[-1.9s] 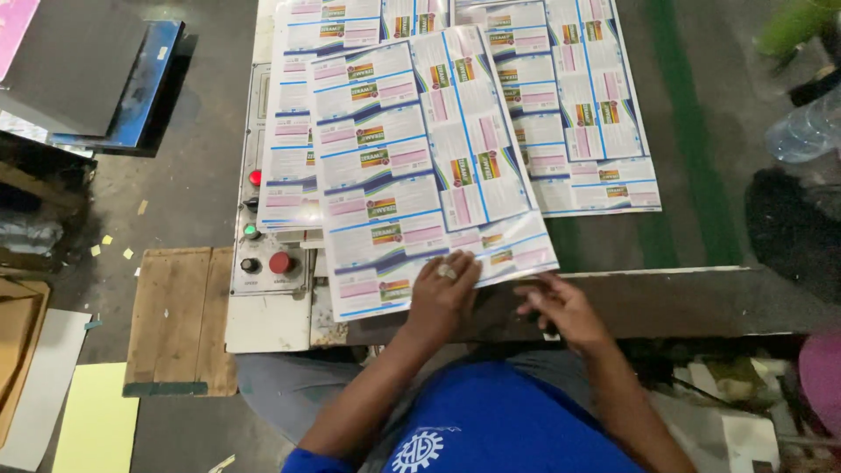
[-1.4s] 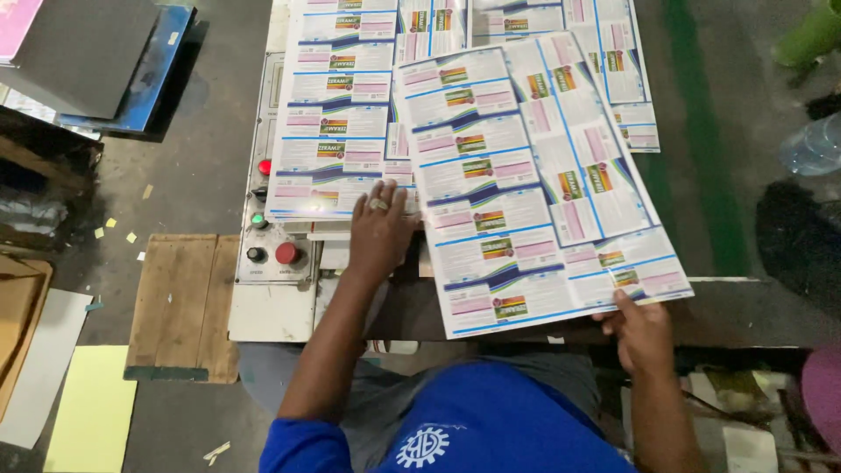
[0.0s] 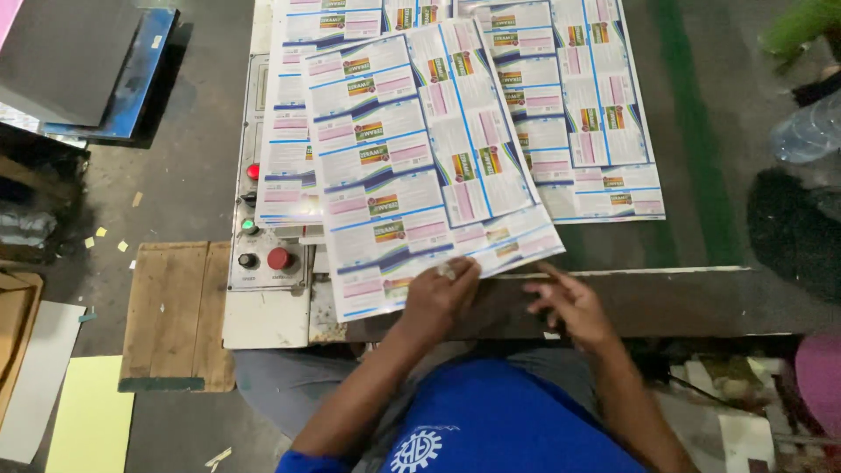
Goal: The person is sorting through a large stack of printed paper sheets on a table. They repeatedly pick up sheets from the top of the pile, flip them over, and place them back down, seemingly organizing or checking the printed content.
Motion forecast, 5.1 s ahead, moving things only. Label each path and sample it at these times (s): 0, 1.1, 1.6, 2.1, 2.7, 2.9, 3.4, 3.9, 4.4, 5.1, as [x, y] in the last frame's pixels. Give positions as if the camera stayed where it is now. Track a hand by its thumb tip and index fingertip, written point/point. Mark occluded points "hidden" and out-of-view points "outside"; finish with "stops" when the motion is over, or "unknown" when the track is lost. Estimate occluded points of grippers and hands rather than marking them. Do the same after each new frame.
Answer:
printed label sheet: [423, 167] [582, 211] [569, 157] [554, 35] [554, 35] [554, 35] [554, 35] hidden hidden hidden
printed label sheet: [289, 105] [360, 114] [376, 145] [438, 202] [574, 220] [591, 231] [580, 197] [537, 45] stops
printed label sheet: hidden hidden hidden [362, 102] [362, 102] [362, 102] [382, 132] [394, 159] [468, 195] [579, 215]
printed label sheet: hidden hidden hidden hidden hidden hidden hidden [276, 113] [276, 113] [357, 110]
left hand: [472, 283]/[476, 266] [367, 216]/[366, 210] [392, 248]/[390, 242] [500, 303]/[498, 286] [409, 242]/[380, 200] [382, 230]/[378, 204] [392, 236]/[391, 232] [428, 271]/[430, 256] [444, 260]/[442, 240] [370, 214]/[370, 202]
right hand: [550, 287]/[544, 269] [662, 321]/[660, 313] [636, 255]/[636, 246] [542, 289]/[535, 276] [654, 304]/[654, 296] [673, 321]/[672, 313] [641, 287]/[638, 281] [593, 272]/[594, 256] [580, 269]/[580, 260] [674, 322]/[671, 313]

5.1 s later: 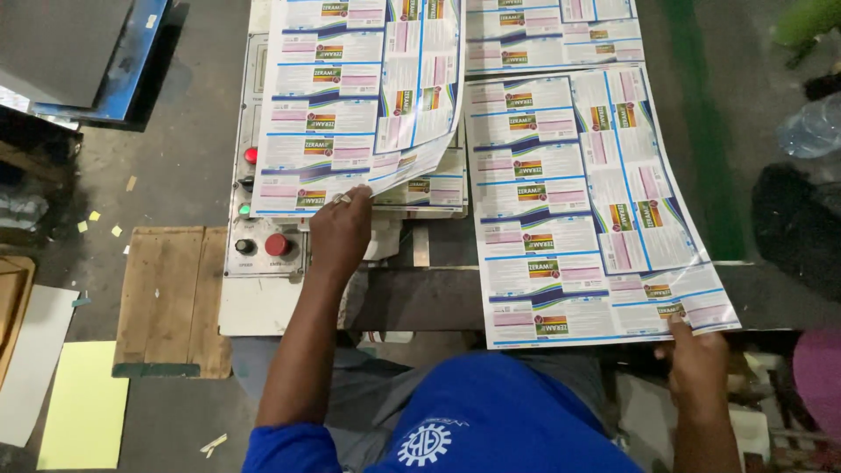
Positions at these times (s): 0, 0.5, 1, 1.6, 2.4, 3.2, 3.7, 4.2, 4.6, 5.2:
printed label sheet: [585, 208] [576, 137] [554, 37] [554, 37] [554, 37] hidden hidden hidden hidden hidden
printed label sheet: [361, 92] [386, 115] [443, 172] [586, 191] [572, 152] [621, 45] [621, 45] [621, 45] [621, 45] hidden
printed label sheet: hidden hidden [296, 91] [296, 91] [378, 126] [505, 186] [602, 200] [581, 191] [569, 118] [563, 44]
printed label sheet: hidden hidden hidden hidden hidden [369, 158] [369, 158] [441, 151] [477, 168] [481, 380]
left hand: [369, 205]/[369, 193] [386, 235]/[388, 224] [501, 304]/[503, 275] [394, 233]/[374, 192] [389, 242]/[389, 231] [452, 266]/[447, 238] [402, 236]/[363, 193] [381, 219]/[382, 215] [373, 227]/[374, 220] [505, 356]/[506, 329]
right hand: [674, 317]/[671, 308] [641, 238]/[640, 234] [537, 277]/[530, 269] [669, 302]/[670, 294] [636, 252]/[635, 246] [594, 278]/[593, 262] [692, 279]/[689, 272] [637, 293]/[634, 283] [626, 216]/[617, 211] [522, 301]/[513, 297]

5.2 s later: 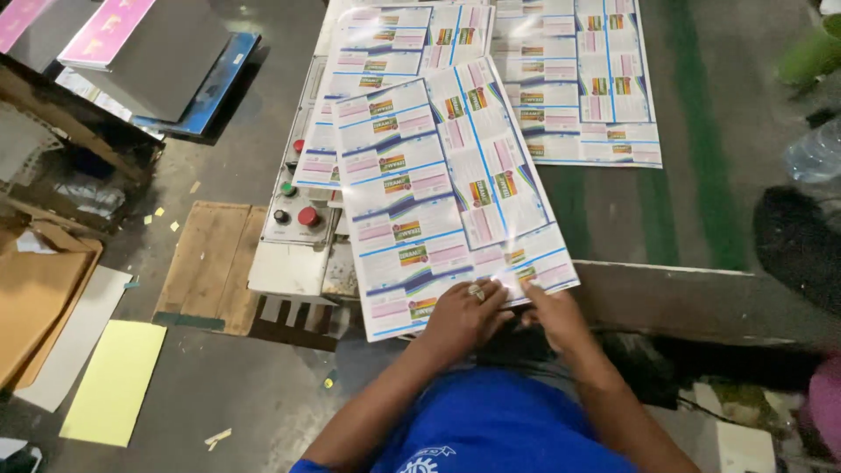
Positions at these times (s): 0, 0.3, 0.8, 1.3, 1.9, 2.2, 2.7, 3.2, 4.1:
printed label sheet: [444, 194] [490, 220] [567, 201] [568, 134] [570, 61] [570, 61] [570, 61] [570, 61] hidden
printed label sheet: [374, 63] [374, 63] [374, 63] [393, 116] [458, 206] [487, 204] [591, 202] [582, 151] [583, 9]
printed label sheet: hidden hidden hidden hidden [393, 76] [393, 76] [393, 76] [409, 96] [550, 154]
left hand: [500, 316]/[502, 289] [449, 246]/[451, 227] [400, 200]/[400, 177] [397, 212]/[401, 203] [506, 331]/[513, 311] [484, 307]/[487, 281] [439, 205]/[418, 168] [419, 195]/[420, 186] [454, 217]/[446, 189]
right hand: [525, 287]/[518, 286] [607, 312]/[607, 306] [661, 309]/[661, 301] [634, 221]/[634, 217] [537, 313]/[531, 304] [588, 308]/[583, 302] [671, 320]/[671, 310] [643, 239]/[638, 236] [627, 294]/[626, 287]

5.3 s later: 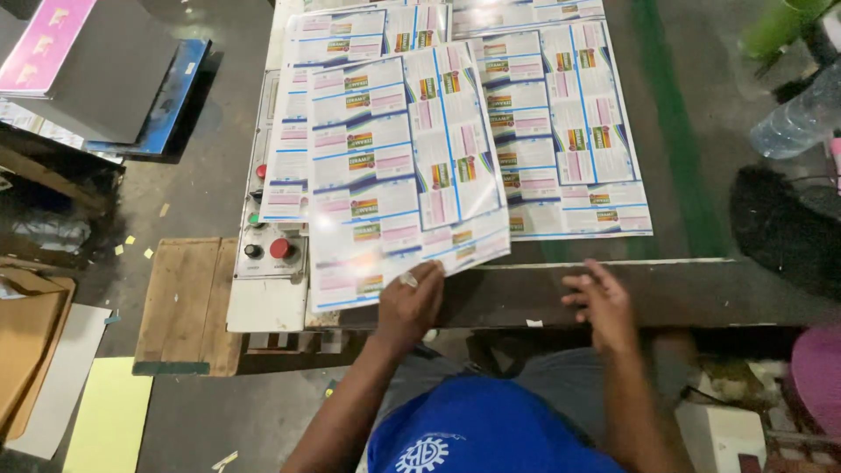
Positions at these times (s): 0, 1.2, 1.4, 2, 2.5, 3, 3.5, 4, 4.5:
printed label sheet: [405, 171] [580, 208] [575, 197] [539, 126] [517, 67] [517, 67] [517, 67] hidden hidden
printed label sheet: [296, 112] [353, 121] [360, 132] [358, 156] [442, 197] [555, 209] [537, 195] [499, 130] [499, 130]
printed label sheet: hidden hidden hidden hidden [322, 124] [322, 124] [342, 141] [335, 184] [463, 208]
left hand: [440, 282]/[442, 269] [360, 214]/[357, 211] [362, 232]/[359, 229] [368, 246]/[365, 240] [492, 296]/[494, 278] [398, 233]/[373, 198] [370, 224]/[367, 221] [405, 255]/[411, 238] [442, 266]/[442, 252]
right hand: [583, 280]/[588, 261] [656, 329]/[654, 321] [650, 318]/[649, 309] [603, 200]/[598, 198] [522, 287]/[516, 274] [641, 308]/[636, 302] [621, 282]/[616, 273] [579, 281]/[580, 263] [572, 292]/[566, 284]

